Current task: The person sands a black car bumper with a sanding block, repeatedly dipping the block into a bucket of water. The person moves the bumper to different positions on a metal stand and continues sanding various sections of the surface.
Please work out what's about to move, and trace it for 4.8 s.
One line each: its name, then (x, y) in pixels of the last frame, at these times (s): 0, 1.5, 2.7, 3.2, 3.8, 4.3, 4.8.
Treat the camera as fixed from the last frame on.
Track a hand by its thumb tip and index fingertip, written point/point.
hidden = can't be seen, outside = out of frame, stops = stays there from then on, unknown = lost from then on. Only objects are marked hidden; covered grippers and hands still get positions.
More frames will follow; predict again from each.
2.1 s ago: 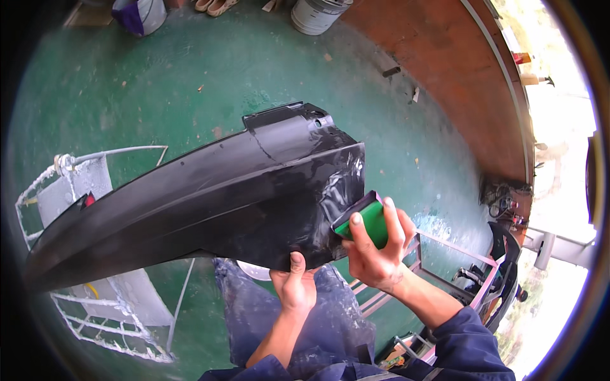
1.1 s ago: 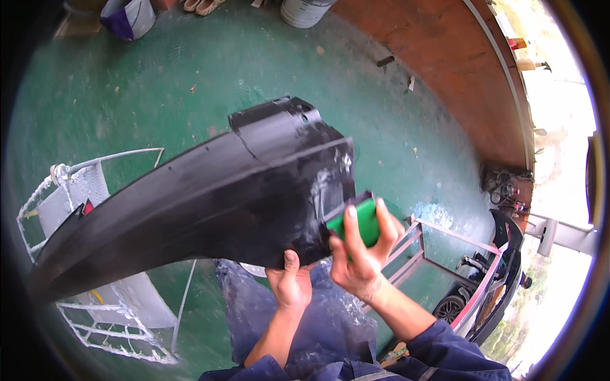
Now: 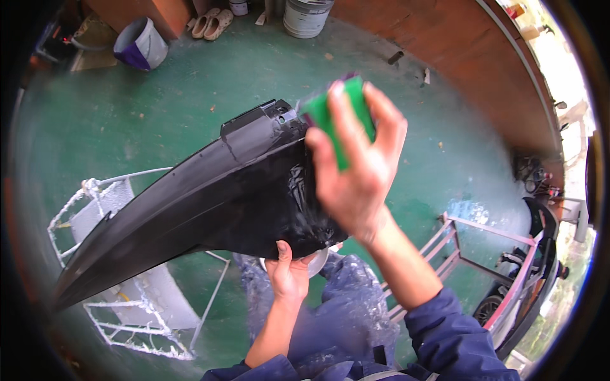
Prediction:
black car bumper panel: (214, 198) (211, 211) (192, 201) (195, 208) (193, 218) (196, 220) (193, 223)
green sanding block: (340, 118) (283, 286) (321, 240) (340, 230) (343, 236) (324, 266) (321, 226)
left hand: (277, 242)/(286, 226) (264, 168)/(285, 107) (233, 232)/(277, 215) (242, 242)/(282, 224) (247, 251)/(285, 232) (248, 256)/(286, 237) (251, 255)/(289, 236)
right hand: (320, 147)/(341, 103) (275, 287)/(271, 244) (302, 241)/(323, 218) (312, 236)/(337, 213) (320, 242)/(344, 219) (309, 265)/(321, 244) (303, 242)/(316, 216)

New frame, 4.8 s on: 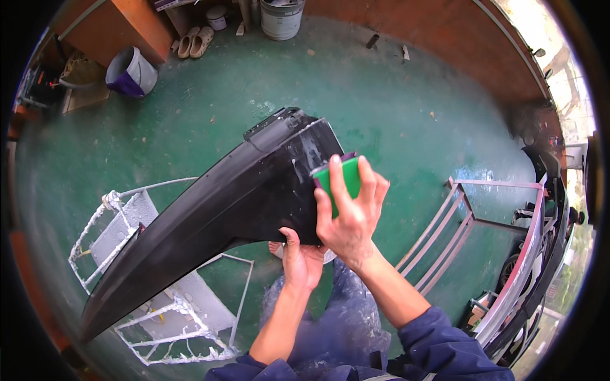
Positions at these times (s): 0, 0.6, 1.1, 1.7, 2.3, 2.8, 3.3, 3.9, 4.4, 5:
green sanding block: (339, 181) (342, 197) (347, 195) (344, 193) (344, 185) (342, 220) (344, 197) (354, 183) (352, 225) (346, 193)
left hand: (280, 228)/(312, 209) (283, 233)/(310, 212) (286, 232)/(308, 212) (284, 232)/(309, 214) (286, 233)/(310, 215) (287, 235)/(309, 217) stops
right hand: (326, 201)/(334, 171) (329, 205)/(339, 173) (327, 203)/(343, 175) (327, 207)/(340, 179) (325, 203)/(338, 175) (327, 224)/(337, 198) (330, 216)/(338, 188) (336, 200)/(350, 170) (338, 226)/(350, 200) (327, 211)/(340, 185)

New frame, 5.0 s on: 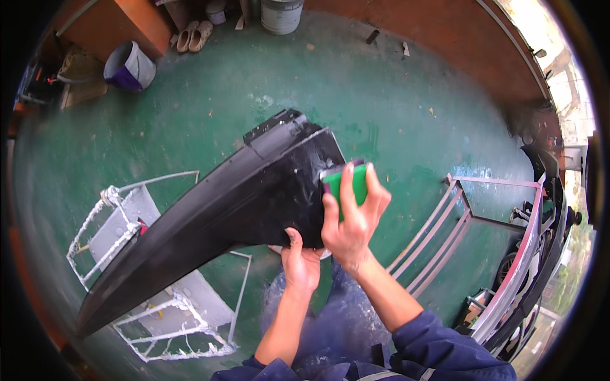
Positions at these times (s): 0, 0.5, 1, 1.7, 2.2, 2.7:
green sanding block: (346, 187) (346, 231) (348, 186) (352, 191) (360, 218) (359, 199)
right hand: (327, 205)/(340, 179) (331, 238)/(341, 215) (336, 208)/(346, 179) (340, 214)/(349, 185) (344, 225)/(354, 199) (342, 216)/(355, 190)

